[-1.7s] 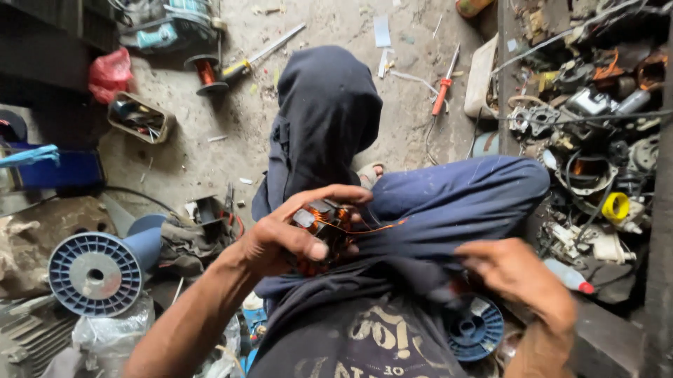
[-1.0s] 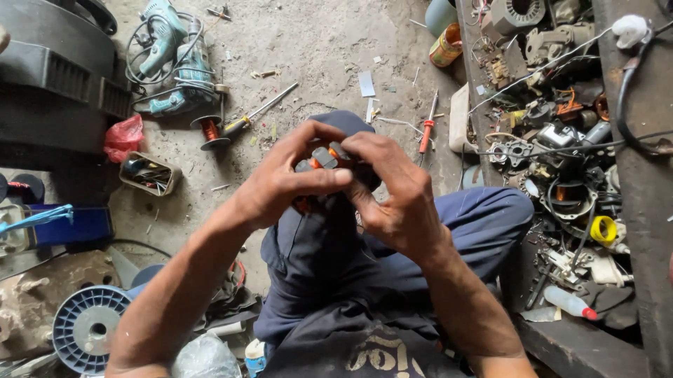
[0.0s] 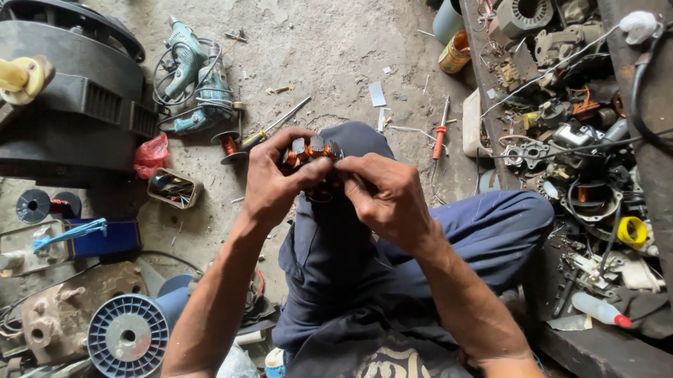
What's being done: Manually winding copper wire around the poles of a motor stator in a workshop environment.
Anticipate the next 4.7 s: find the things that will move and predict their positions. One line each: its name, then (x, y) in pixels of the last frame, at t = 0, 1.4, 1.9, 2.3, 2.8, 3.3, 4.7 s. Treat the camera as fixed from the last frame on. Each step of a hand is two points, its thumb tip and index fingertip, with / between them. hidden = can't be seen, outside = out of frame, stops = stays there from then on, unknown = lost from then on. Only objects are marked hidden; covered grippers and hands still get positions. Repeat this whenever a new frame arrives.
motor stator with copper coils: (313, 163) (323, 194) (324, 199) (319, 211) (320, 194) (324, 180) (332, 153)
strand of copper wire: hidden (356, 183) (354, 189) (347, 202) (363, 184) hidden (361, 157)
left hand: (328, 160)/(320, 143) (321, 191)/(340, 172) (337, 205)/(341, 175) (324, 229)/(330, 191) (340, 199)/(336, 160) (348, 195)/(336, 156) (360, 167)/(344, 125)
right hand: (345, 172)/(333, 169) (356, 184)/(358, 185) (359, 191)/(357, 191) (354, 211)/(355, 208) (361, 188)/(356, 180) (355, 204)/(349, 176) (361, 160)/(353, 160)

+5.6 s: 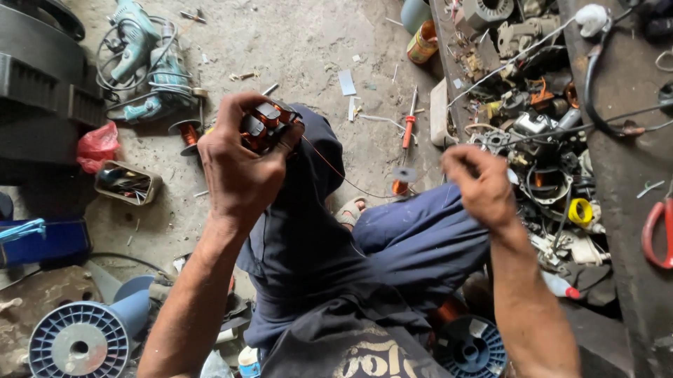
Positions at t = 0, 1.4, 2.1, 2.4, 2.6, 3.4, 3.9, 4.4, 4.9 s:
motor stator with copper coils: (267, 126) (281, 137) (297, 134) (296, 135) (304, 138) (306, 146) (305, 157) (302, 161) (301, 151)
strand of copper wire: (342, 176) (312, 140) (324, 130) (324, 138) (325, 140) (330, 126) (337, 134) (335, 136) (339, 148)
small spool of copper wire: (402, 183) hidden (357, 181) stops
left hand: (298, 130)/(266, 104) (309, 147)/(297, 110) (321, 148)/(310, 109) (329, 153)/(307, 117) (324, 154)/(307, 98) (315, 159)/(309, 122) (320, 175)/(326, 141) (320, 176)/(322, 148) (315, 169)/(312, 131)
right hand: (448, 167)/(441, 164) (310, 148)/(304, 140) (328, 121)/(324, 123) (330, 137)/(325, 131) (329, 138)/(324, 137) (330, 128)/(333, 128) (331, 138)/(334, 140) (330, 144)/(335, 144) (343, 148)/(333, 155)

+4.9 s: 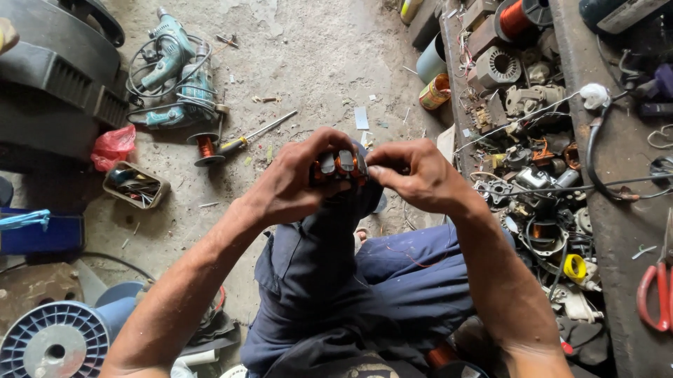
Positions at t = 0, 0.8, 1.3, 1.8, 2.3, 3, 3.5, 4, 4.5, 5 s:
strand of copper wire: (369, 170) (370, 174) (366, 166) (365, 160) (363, 154) (371, 176) (370, 171) (367, 168) (363, 154) (368, 174)
left hand: (348, 187)/(354, 152) (353, 182)/(359, 147) (364, 180)/(354, 138) (354, 174)/(345, 147) (353, 188)/(359, 152) (356, 185)/(354, 145) (360, 193)/(360, 151) (366, 181)/(352, 147) (365, 186)/(354, 154) (352, 192)/(357, 151)
right hand: (373, 170)/(362, 175) (375, 172)/(371, 171) (366, 166)/(369, 166) (363, 159)/(365, 159) (359, 158)/(362, 160) (376, 179)/(368, 181) (373, 164)/(373, 165) (364, 167)/(368, 170) (357, 157)/(360, 160) (367, 177)/(360, 180)

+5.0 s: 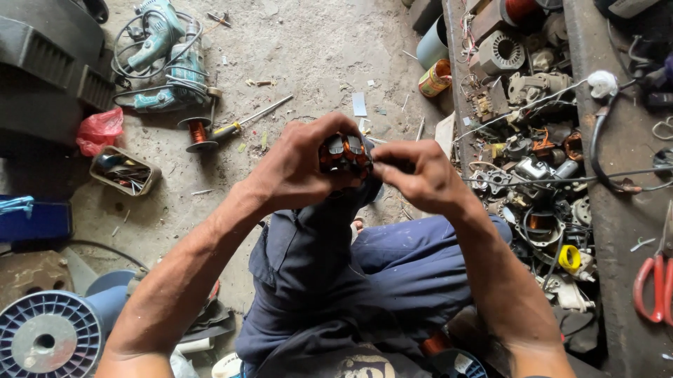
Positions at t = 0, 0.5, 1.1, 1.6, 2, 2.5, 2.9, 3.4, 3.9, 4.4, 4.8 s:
strand of copper wire: (373, 164) (375, 172) (369, 148) (372, 152) (375, 175) (374, 177) (373, 178) (375, 173) (375, 164) (373, 147) (374, 154)
left hand: (358, 182)/(364, 140) (365, 183)/(366, 143) (376, 174)/(357, 150) (358, 184)/(367, 147) (363, 183)/(363, 137) (364, 184)/(366, 130) (367, 182)/(367, 126) (366, 183)/(368, 127) (366, 188)/(366, 148) stops
right hand: (373, 167)/(365, 171) (382, 168)/(376, 170) (372, 144)/(375, 147) (369, 154)/(370, 157) (380, 183)/(369, 181) (379, 183)/(372, 181) (376, 182)/(369, 183) (376, 178)/(371, 179) (383, 157)/(380, 162) (371, 152)/(374, 156) (376, 160)/(370, 160)

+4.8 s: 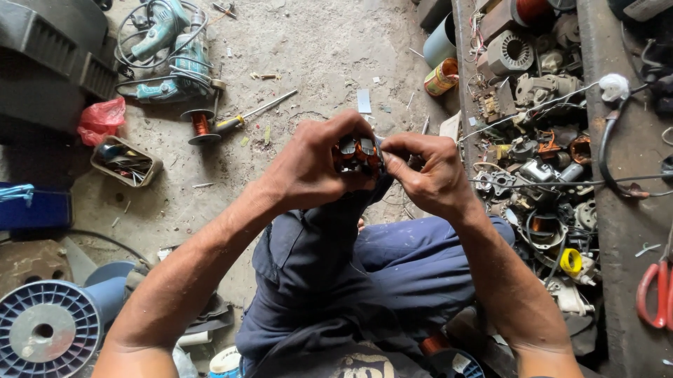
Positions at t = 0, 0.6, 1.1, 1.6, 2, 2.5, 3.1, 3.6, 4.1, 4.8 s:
strand of copper wire: (382, 149) (384, 174) (383, 157) (382, 148) (385, 179) (388, 158) (381, 155) (387, 178) (388, 176) (382, 149)
right hand: (383, 155)/(377, 156) (388, 178)/(382, 176) (390, 146)/(389, 151) (379, 151)/(382, 157) (389, 183)/(381, 186) (395, 151)/(394, 156) (381, 162)/(376, 163) (392, 182)/(385, 183) (394, 170)/(388, 174) (381, 154)/(383, 156)

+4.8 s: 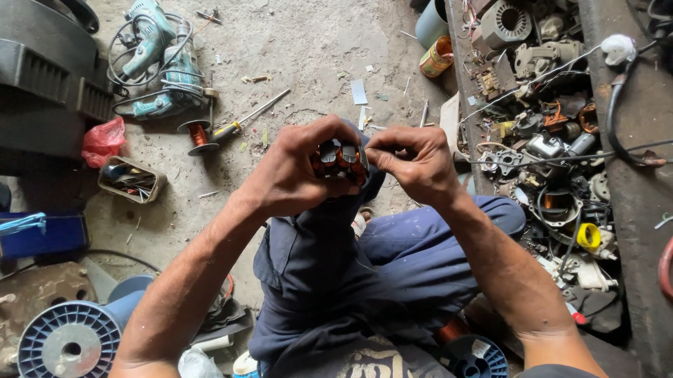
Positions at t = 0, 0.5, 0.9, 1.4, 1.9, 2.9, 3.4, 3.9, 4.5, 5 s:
motor stator with copper coils: (339, 163) (342, 161) (340, 167) (339, 163) (342, 161) (334, 156) (336, 153) (285, 127) (163, 117) (181, 90)
strand of copper wire: (366, 148) (371, 181) (372, 165) (367, 152) (372, 189) (368, 164) (366, 173) (363, 152) (322, 113) (375, 43)
small spool of copper wire: hidden hidden hidden hidden hidden hidden (366, 215) (393, 185) (419, 157) (402, 159)
left hand: (358, 190)/(364, 152) (360, 185)/(366, 145) (358, 189)/(365, 152) (357, 191)/(362, 152) (365, 187)/(360, 144) (367, 183)/(357, 142) (368, 181)/(360, 138) (312, 143)/(289, 103) (168, 110)/(151, 90) (182, 85)/(156, 55)
right hand: (365, 153)/(367, 155) (375, 184)/(369, 187) (377, 157)/(375, 159) (365, 153)/(371, 158) (375, 194)/(370, 195) (371, 173)/(359, 160) (378, 185)/(364, 180) (398, 193)/(392, 190) (447, 145)/(434, 140) (614, 26)/(616, 20)

